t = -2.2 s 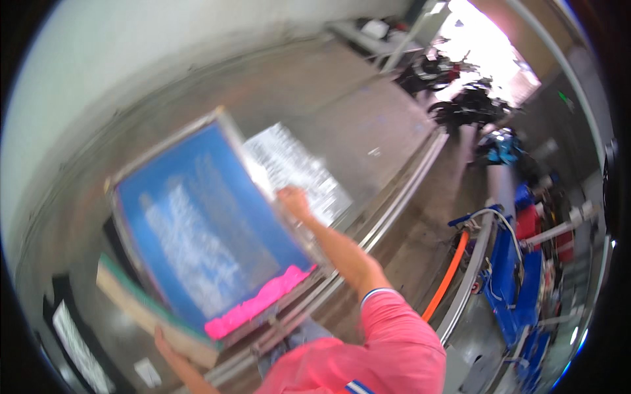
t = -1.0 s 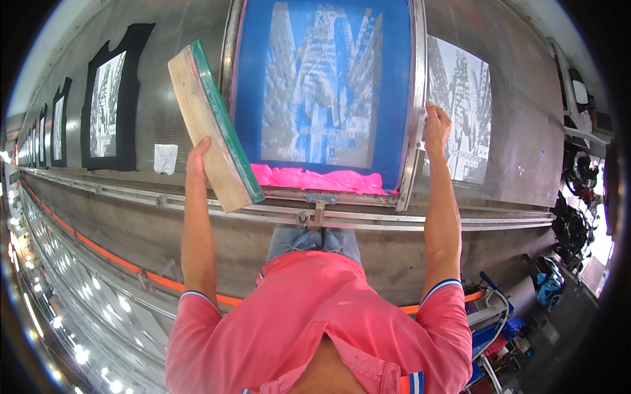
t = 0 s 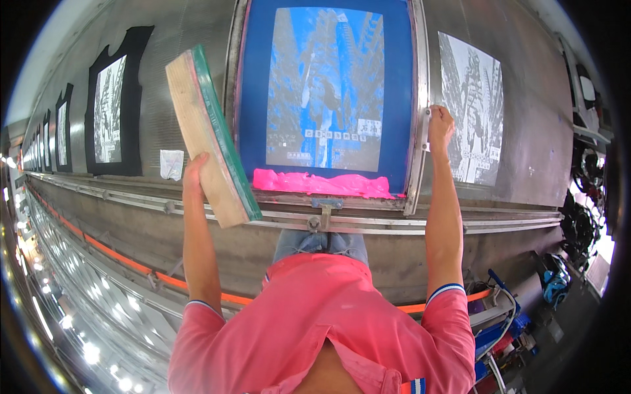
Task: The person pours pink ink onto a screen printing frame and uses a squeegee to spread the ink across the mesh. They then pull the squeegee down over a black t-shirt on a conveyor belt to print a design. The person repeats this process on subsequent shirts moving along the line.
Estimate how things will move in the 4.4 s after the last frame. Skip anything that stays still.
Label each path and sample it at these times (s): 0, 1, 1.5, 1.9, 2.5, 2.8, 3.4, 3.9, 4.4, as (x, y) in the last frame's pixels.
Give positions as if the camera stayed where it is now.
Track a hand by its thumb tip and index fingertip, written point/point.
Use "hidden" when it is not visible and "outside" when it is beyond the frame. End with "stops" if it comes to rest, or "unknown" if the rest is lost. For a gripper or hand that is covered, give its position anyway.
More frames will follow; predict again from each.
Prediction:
metal screen printing frame with blue mesh: (326, 85) (330, 84) (327, 82) (330, 86) (336, 86) (323, 86) (265, 77) stops
wooden squeegee with green blade: (210, 140) (317, 164) (314, 166) (322, 206) (250, 139) (181, 170) (147, 327) (151, 344) (144, 340)
left hand: (203, 155)/(209, 147) (301, 162)/(305, 159) (301, 161)/(302, 159) (314, 210)/(322, 197) (258, 200)/(255, 185) (223, 215)/(213, 196) (148, 328)/(147, 320) (151, 341)/(146, 339) (148, 357)/(147, 361)
right hand: (435, 107)/(433, 106) (432, 104)/(430, 102) (431, 101)/(430, 98) (432, 102)/(430, 99) (430, 96)/(429, 93) (428, 95)/(427, 92) (356, 134)/(356, 133) (226, 209)/(233, 195) (107, 143)/(107, 134)

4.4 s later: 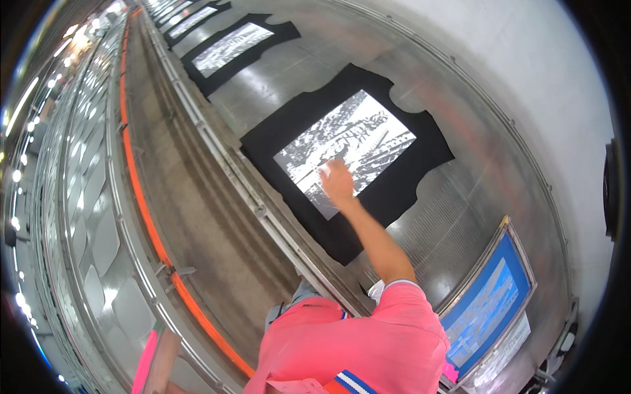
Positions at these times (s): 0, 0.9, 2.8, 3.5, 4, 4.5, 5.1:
wooden squeegee with green blade: (156, 364) (122, 326) (241, 384) outside outside outside (471, 361)
left hand: (153, 387)/(142, 384) (113, 346)/(105, 338) (242, 393)/(240, 373) outside outside outside (457, 371)/(460, 362)
right hand: (321, 172)/(327, 164) (381, 133)/(395, 129) (282, 350)/(275, 350) outside (359, 393)/(359, 393) (411, 383)/(413, 383) (495, 349)/(499, 343)

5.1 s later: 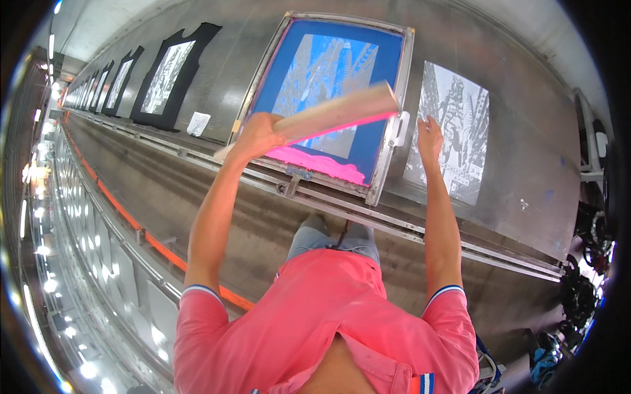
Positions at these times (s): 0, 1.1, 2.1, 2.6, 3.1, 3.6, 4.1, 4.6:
metal screen printing frame with blue mesh: (325, 94) (327, 88) (331, 102) (332, 90) (338, 95) (333, 101) (332, 105) (324, 90)
wooden squeegee with green blade: (308, 122) (302, 151) (340, 38) (305, 125) (300, 170) (296, 163) (293, 167) (311, 96)
left hand: (283, 141)/(284, 131) (291, 150)/(295, 148) (339, 39)/(343, 38) (303, 131)/(313, 119) (295, 177)/(304, 162) (292, 165)/(296, 160) (292, 167)/(298, 161) (309, 99)/(316, 96)
right hand: (421, 120)/(428, 115) (411, 115)/(410, 117) (417, 129)/(415, 132) (414, 113)/(418, 124) (429, 110)/(431, 116) (421, 116)/(422, 119) (417, 116)/(420, 119) (372, 95)/(377, 94)

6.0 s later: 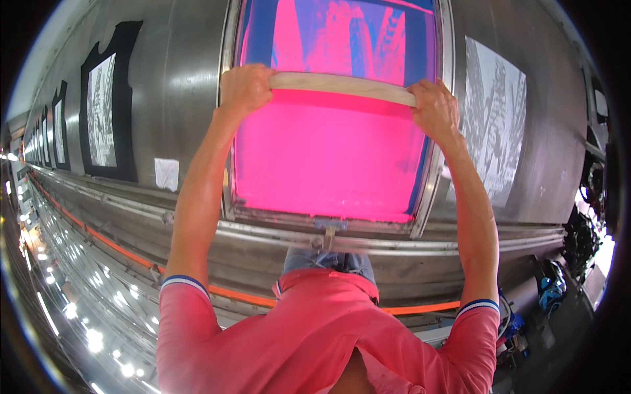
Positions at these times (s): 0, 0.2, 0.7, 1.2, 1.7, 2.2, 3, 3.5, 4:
wooden squeegee with green blade: (340, 86) (334, 146) (326, 217) (337, 112) outside (340, 87) (324, 197) (332, 180) (324, 177)
left hand: (265, 84)/(275, 74) (261, 145)/(270, 130) (261, 214)/(270, 200) (258, 111)/(269, 101) outside (257, 86)/(273, 72) (297, 197)/(301, 187) (310, 180)/(310, 178) (294, 186)/(299, 173)
right hand: (417, 103)/(413, 93) (406, 162)/(405, 152) (387, 226)/(385, 209) (419, 126)/(409, 115) (427, 12)/(414, 7) (420, 105)/(408, 90) (381, 212)/(388, 182) (458, 121)/(469, 114) (450, 129)/(446, 127)

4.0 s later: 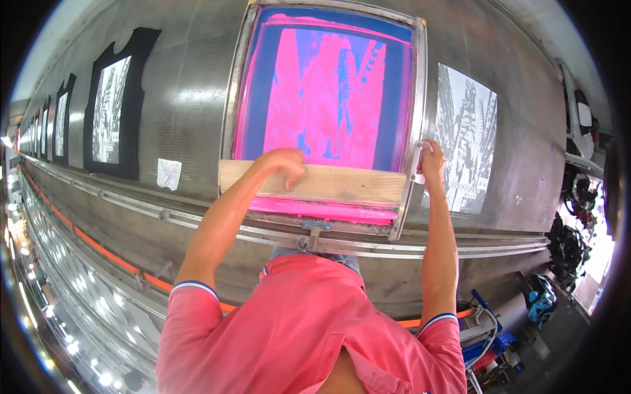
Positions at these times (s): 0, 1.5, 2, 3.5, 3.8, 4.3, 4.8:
metal screen printing frame with blue mesh: (327, 103) (330, 111) (327, 112) (135, 113) (140, 109) (138, 109) (121, 110)
wooden squeegee with green blade: (312, 183) (331, 92) (305, 221) (110, 172) (111, 170) (108, 173) (115, 86)
left hand: (285, 189)/(290, 179) (317, 94)/(318, 90) (296, 227)/(302, 213) (106, 174)/(108, 169) (109, 174)/(110, 171) (106, 174)/(107, 170) (106, 92)/(107, 88)
right hand: (425, 144)/(421, 143) (435, 142)/(433, 146) (444, 133)/(442, 136) (162, 100)/(166, 103) (168, 100)/(175, 100) (164, 99)/(174, 96) (135, 82)/(138, 77)

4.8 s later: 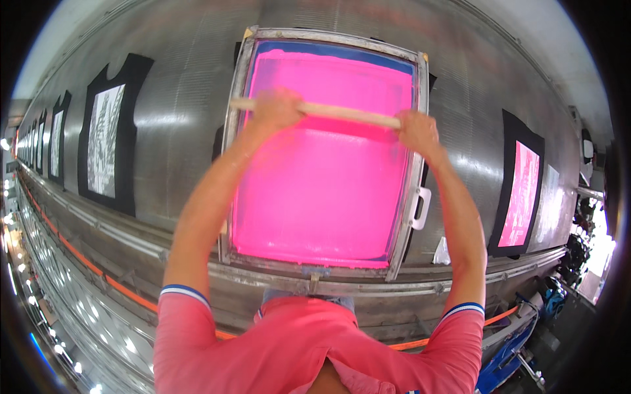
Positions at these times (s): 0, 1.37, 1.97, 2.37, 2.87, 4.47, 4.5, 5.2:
wooden squeegee with green blade: (327, 112) (309, 251) (312, 248) (335, 71) (331, 87) (310, 252) stops
left hand: (298, 114)/(297, 107) (249, 247)/(258, 235) (248, 239)/(256, 229) (272, 63)/(275, 62) (266, 81)/(273, 76) (293, 254)/(298, 245) stops
right hand: (398, 129)/(398, 122) (369, 257)/(367, 250) (378, 258)/(371, 249) (401, 85)/(393, 80) (399, 102)/(389, 94) (422, 175)/(421, 168) stops

